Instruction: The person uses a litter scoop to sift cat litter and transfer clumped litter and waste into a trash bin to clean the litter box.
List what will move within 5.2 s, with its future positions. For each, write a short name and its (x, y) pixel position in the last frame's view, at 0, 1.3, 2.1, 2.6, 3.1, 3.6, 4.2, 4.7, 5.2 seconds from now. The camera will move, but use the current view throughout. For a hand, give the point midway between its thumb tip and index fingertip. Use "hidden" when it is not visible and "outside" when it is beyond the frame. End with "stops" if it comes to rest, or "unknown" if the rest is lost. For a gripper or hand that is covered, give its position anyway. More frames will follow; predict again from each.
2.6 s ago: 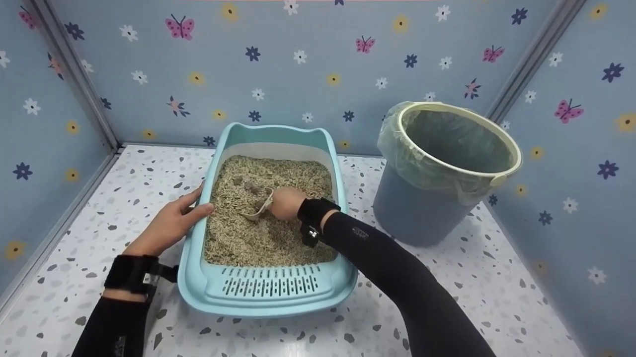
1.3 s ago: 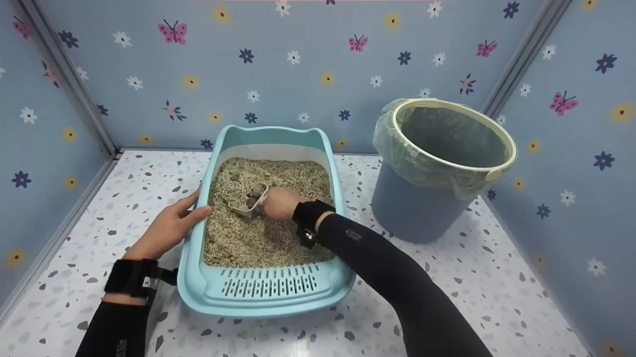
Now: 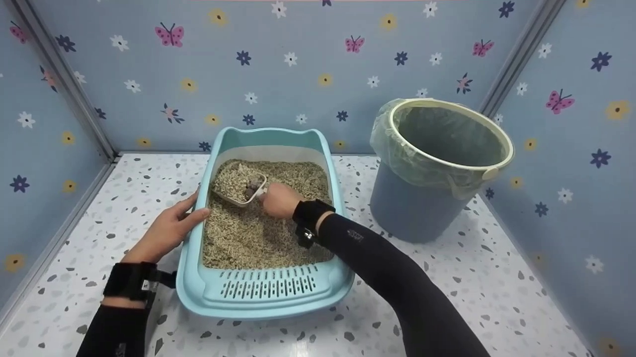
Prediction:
white slotted litter scoop: (240, 185) (248, 170) (272, 165) (284, 178) (290, 185) (295, 191) (297, 196) (300, 201) (290, 203)
gray-brown litter clumps: (252, 187) (263, 178) (287, 174) (299, 184) (306, 190) (313, 194) (316, 198) (318, 199) (307, 203)
right hand: (258, 199) (270, 186) (297, 181) (307, 192) (316, 198) (324, 199) (329, 202) (329, 204) (326, 207)

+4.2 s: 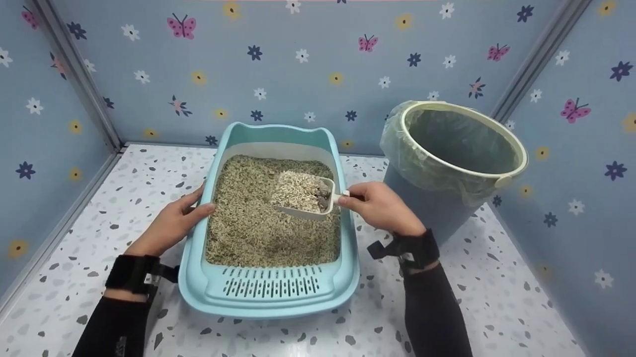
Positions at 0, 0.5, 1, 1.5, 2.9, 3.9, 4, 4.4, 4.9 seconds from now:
white slotted litter scoop: (304, 195) (307, 200) (297, 202) (305, 198) (302, 202) (302, 206) (307, 204) (301, 209) (299, 210)

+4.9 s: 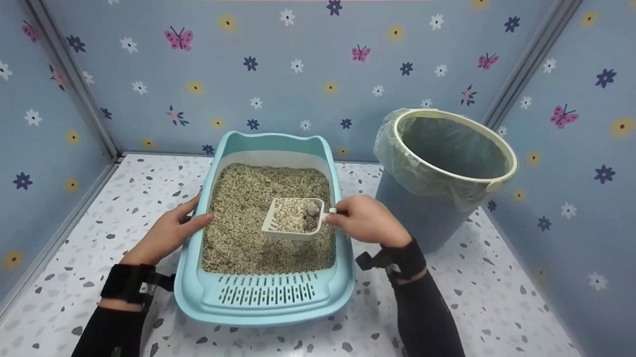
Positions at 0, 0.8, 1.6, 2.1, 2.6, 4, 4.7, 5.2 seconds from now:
white slotted litter scoop: (294, 217) (303, 208) (298, 197) (294, 209) hidden (306, 212) (302, 211) (305, 217)
gray-brown litter clumps: (311, 215) (319, 210) (314, 200) (308, 208) hidden (309, 210) (300, 210) (306, 218)

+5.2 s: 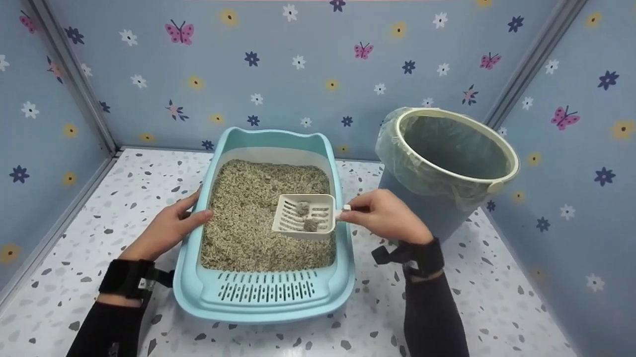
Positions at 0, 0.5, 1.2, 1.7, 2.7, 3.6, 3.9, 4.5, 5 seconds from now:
white slotted litter scoop: (305, 215) (298, 215) (304, 216) (297, 215) (300, 204) (371, 134) (401, 127) (438, 132) (439, 142)
gray-brown litter clumps: (306, 216) (299, 217) (303, 217) (295, 217) (298, 206) (369, 133) (399, 125) (437, 134) (430, 153)
right hand: (332, 216) (336, 216) (335, 218) (329, 217) (334, 209) (403, 150) (428, 141) (458, 145) (462, 153)

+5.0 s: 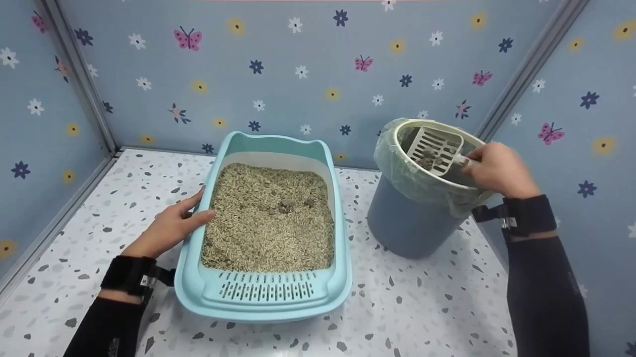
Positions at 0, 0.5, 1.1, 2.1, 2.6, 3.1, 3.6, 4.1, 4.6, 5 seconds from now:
white slotted litter scoop: (434, 152) (432, 155) (439, 134) (317, 196) (307, 221) (308, 221) (311, 223) (302, 225) (293, 221) (287, 218)
right hand: (455, 163) (465, 162) (464, 150) (339, 194) (321, 197) (313, 187) (313, 194) (310, 195) (309, 198) (305, 199)

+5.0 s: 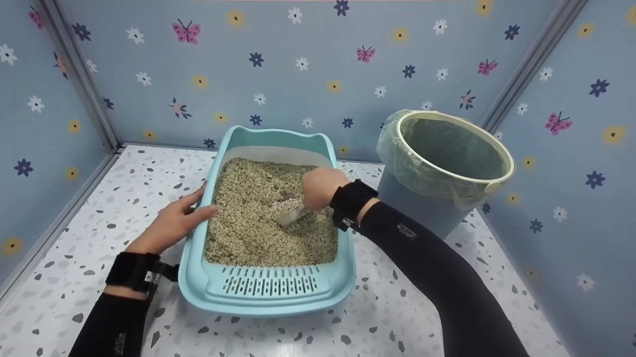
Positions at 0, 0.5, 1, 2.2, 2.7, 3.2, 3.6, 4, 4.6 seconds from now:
white slotted litter scoop: (290, 212) (285, 210) (281, 203) (270, 193) (266, 187) (261, 176) (260, 167) (272, 163) (284, 165)
right hand: (307, 193) (302, 194) (298, 192) (282, 189) (278, 188) (275, 186) (275, 182) (286, 179) (306, 182)

